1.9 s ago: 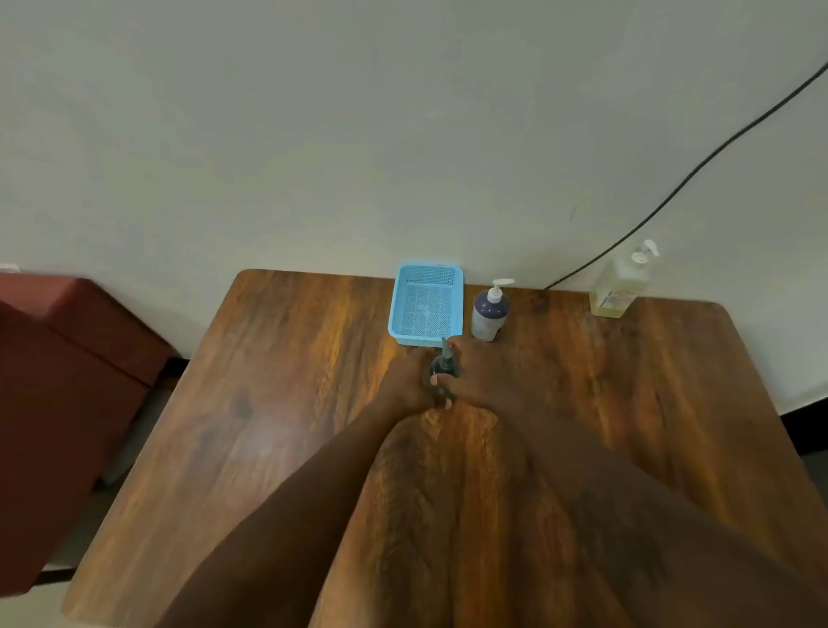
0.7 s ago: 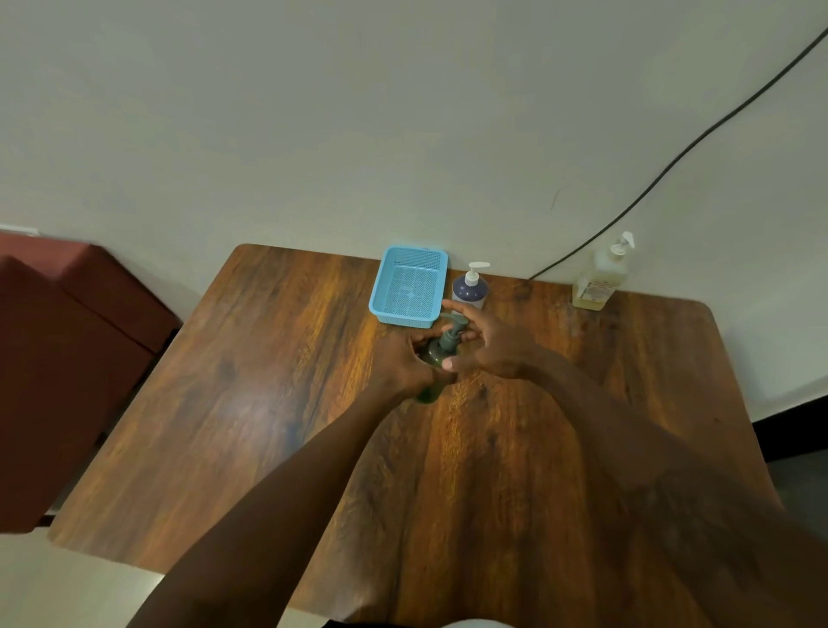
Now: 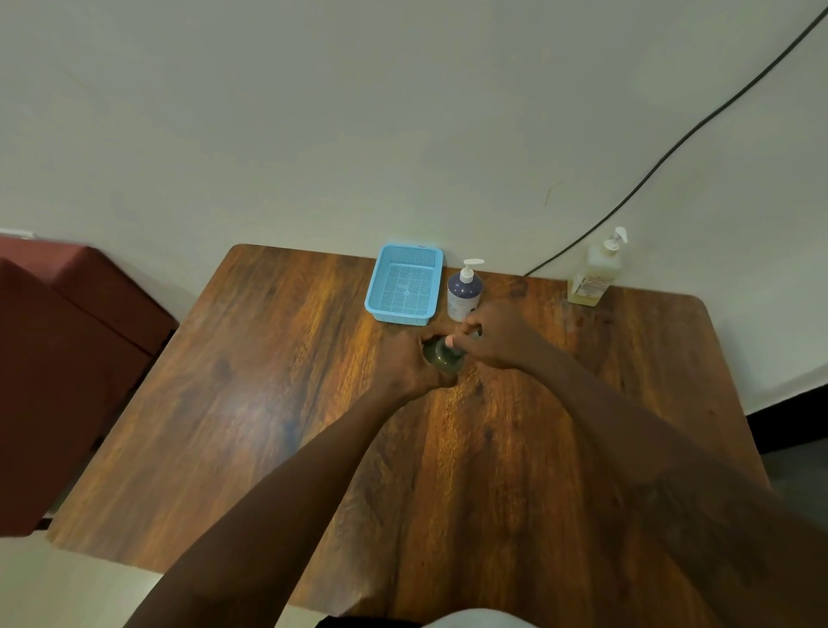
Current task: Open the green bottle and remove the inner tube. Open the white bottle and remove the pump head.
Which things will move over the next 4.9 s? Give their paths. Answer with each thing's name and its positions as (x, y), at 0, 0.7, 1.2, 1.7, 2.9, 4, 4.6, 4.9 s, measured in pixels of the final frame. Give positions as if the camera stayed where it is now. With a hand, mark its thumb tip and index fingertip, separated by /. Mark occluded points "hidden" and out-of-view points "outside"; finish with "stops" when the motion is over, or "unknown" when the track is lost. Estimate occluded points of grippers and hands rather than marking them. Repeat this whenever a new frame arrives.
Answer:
dark green bottle: (440, 357) (423, 373) (406, 374) (416, 379) hidden hidden hidden hidden
grey pump head with yellow tube: (461, 342) (456, 354) (475, 349) (464, 392) (470, 406) (477, 408) stops
translucent white bottle: (594, 276) (594, 276) (594, 276) (594, 276) (594, 276) (601, 264) (595, 272) (586, 295)
white pump head with tube: (615, 241) (615, 241) (615, 241) (615, 241) (615, 241) (620, 237) (617, 246) (609, 259)
left hand: (461, 378)/(452, 337) (437, 395)/(435, 365) (417, 392)/(406, 360) (431, 400)/(417, 364) (463, 368)/(441, 324) (606, 270)/(594, 241) (599, 279)/(589, 240) (604, 305)/(592, 261)
right hand: (452, 346)/(457, 341) (465, 363)/(451, 346) (479, 354)/(476, 342) (462, 408)/(470, 395) (460, 389)/(478, 370) (601, 258)/(628, 250) (599, 256)/(609, 248) (594, 264)/(606, 257)

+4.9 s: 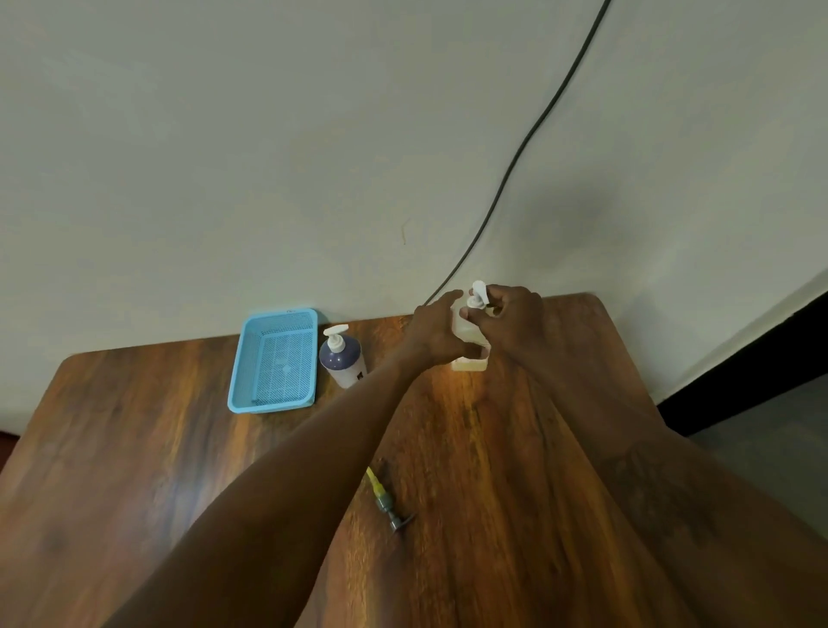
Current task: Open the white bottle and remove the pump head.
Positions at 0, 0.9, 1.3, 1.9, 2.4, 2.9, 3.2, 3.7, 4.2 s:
translucent white bottle: (468, 337) (383, 491) (362, 499) (349, 512) (349, 515) (352, 511) (345, 513) (353, 502) (396, 483)
white pump head with tube: (477, 298) (358, 480) (311, 534) (278, 578) outside outside outside (382, 625) (461, 530)
left hand: (485, 350)/(465, 299) (397, 484)/(380, 439) (381, 494)/(364, 447) (374, 502)/(357, 454) (374, 513)/(359, 450) (372, 518)/(355, 453) (364, 521)/(349, 446) (375, 512)/(356, 443) (414, 497)/(391, 433)
right hand: (463, 307)/(476, 293) (368, 440)/(379, 418) (327, 460)/(357, 409) (342, 473)/(338, 371) (353, 502)/(328, 430) (368, 509)/(339, 479) (358, 496)/(353, 445) (460, 432)/(470, 404) (469, 472)/(480, 468)

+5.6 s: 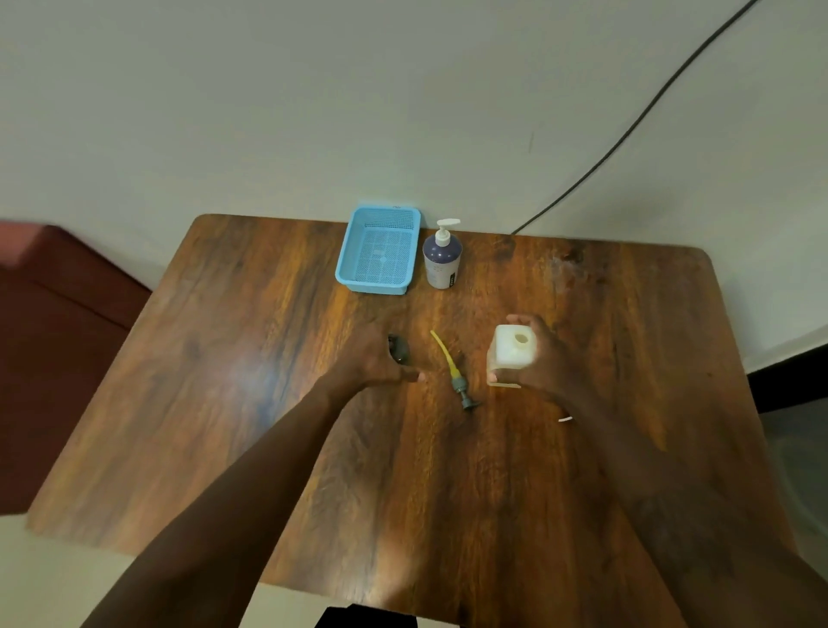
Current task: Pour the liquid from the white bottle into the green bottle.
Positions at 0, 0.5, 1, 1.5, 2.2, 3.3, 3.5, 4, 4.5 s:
dark green bottle: (397, 350) (391, 354) (390, 309) (371, 309) (370, 317) (379, 314) stops
translucent white bottle: (511, 354) (506, 357) (491, 283) (464, 263) (466, 263) (472, 260) stops
left hand: (432, 369)/(402, 316) (409, 375)/(389, 333) (427, 319)/(396, 268) (420, 324)/(382, 254) (425, 326)/(391, 257) (433, 325)/(399, 257) stops
right hand: (491, 379)/(511, 318) (488, 374)/(518, 324) (461, 308)/(499, 250) (445, 298)/(468, 223) (467, 294)/(473, 222) (476, 292)/(479, 219) stops

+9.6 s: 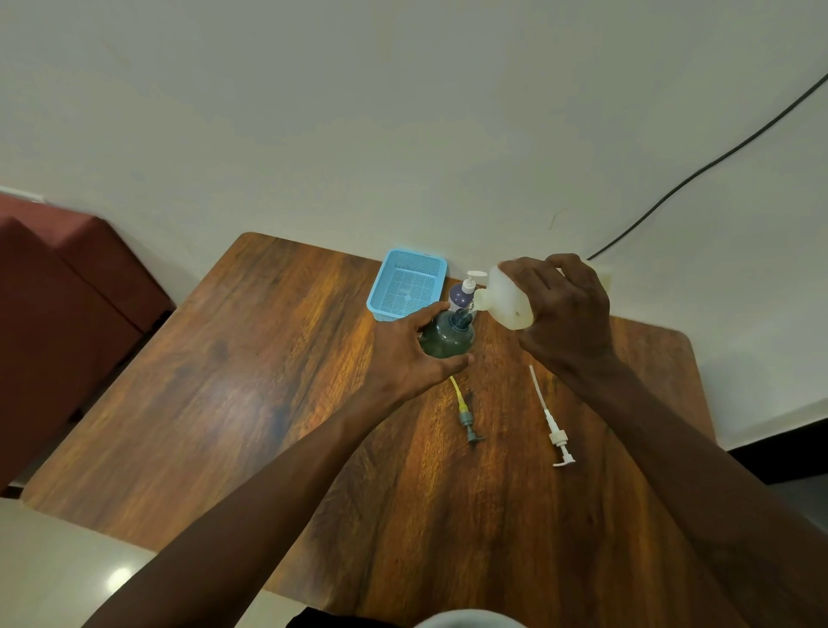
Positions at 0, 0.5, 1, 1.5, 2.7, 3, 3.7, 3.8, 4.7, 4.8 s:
dark green bottle: (446, 335) (448, 335) (449, 335) (448, 336) (450, 335) (450, 335) (451, 337) (453, 338) (440, 358) (440, 364)
translucent white bottle: (512, 298) (514, 297) (516, 297) (516, 297) (519, 298) (519, 298) (519, 300) (518, 301) (523, 381) (522, 388)
left hand: (472, 356)/(449, 304) (475, 357)/(453, 301) (475, 357)/(453, 301) (475, 356)/(449, 304) (478, 355)/(453, 305) (479, 356)/(452, 305) (479, 358)/(454, 308) (480, 358)/(455, 309) (466, 379)/(440, 329) (465, 384)/(440, 335)
right hand: (515, 322)/(518, 266) (516, 321)/(517, 266) (518, 321)/(519, 267) (518, 320)/(518, 265) (521, 319)/(520, 263) (522, 320)/(520, 265) (522, 322)/(519, 268) (522, 324)/(519, 268) (502, 384)/(541, 351) (511, 395)/(537, 367)

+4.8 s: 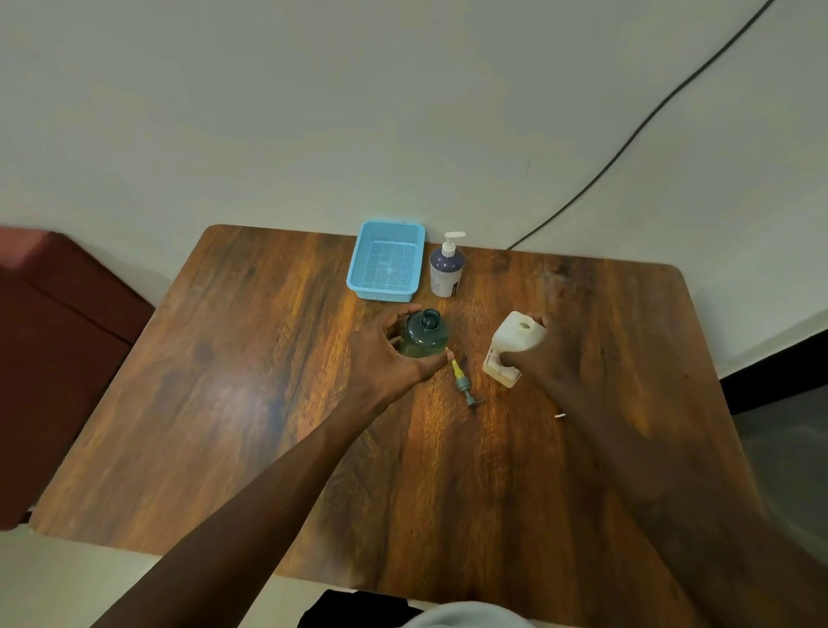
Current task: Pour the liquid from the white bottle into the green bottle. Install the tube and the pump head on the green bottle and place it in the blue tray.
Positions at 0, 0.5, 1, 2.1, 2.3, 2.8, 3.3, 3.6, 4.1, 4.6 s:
dark green bottle: (423, 335) (429, 335) (412, 342) (384, 339) (391, 339) (405, 337) (423, 325) (425, 321) (422, 306) (416, 297)
grey pump head with yellow tube: (461, 377) (461, 377) (456, 374) (455, 319) (454, 314) (437, 314) (438, 303) (445, 284) (440, 266) (429, 268)
left hand: (451, 352)/(419, 305) (456, 356)/(429, 310) (437, 361)/(410, 318) (409, 357)/(384, 319) (415, 357)/(390, 317) (430, 357)/(410, 310) (448, 342)/(431, 297) (450, 332)/(428, 295) (450, 314)/(424, 272) (448, 307)/(420, 265)
right hand: (502, 355)/(526, 323) (492, 364)/(531, 329) (450, 359)/(456, 340) (468, 325)/(468, 309) (471, 318)/(471, 301) (450, 319)/(438, 303) (439, 317)/(433, 299) (405, 286)/(429, 270) (406, 281)/(432, 208) (410, 287)/(403, 214)

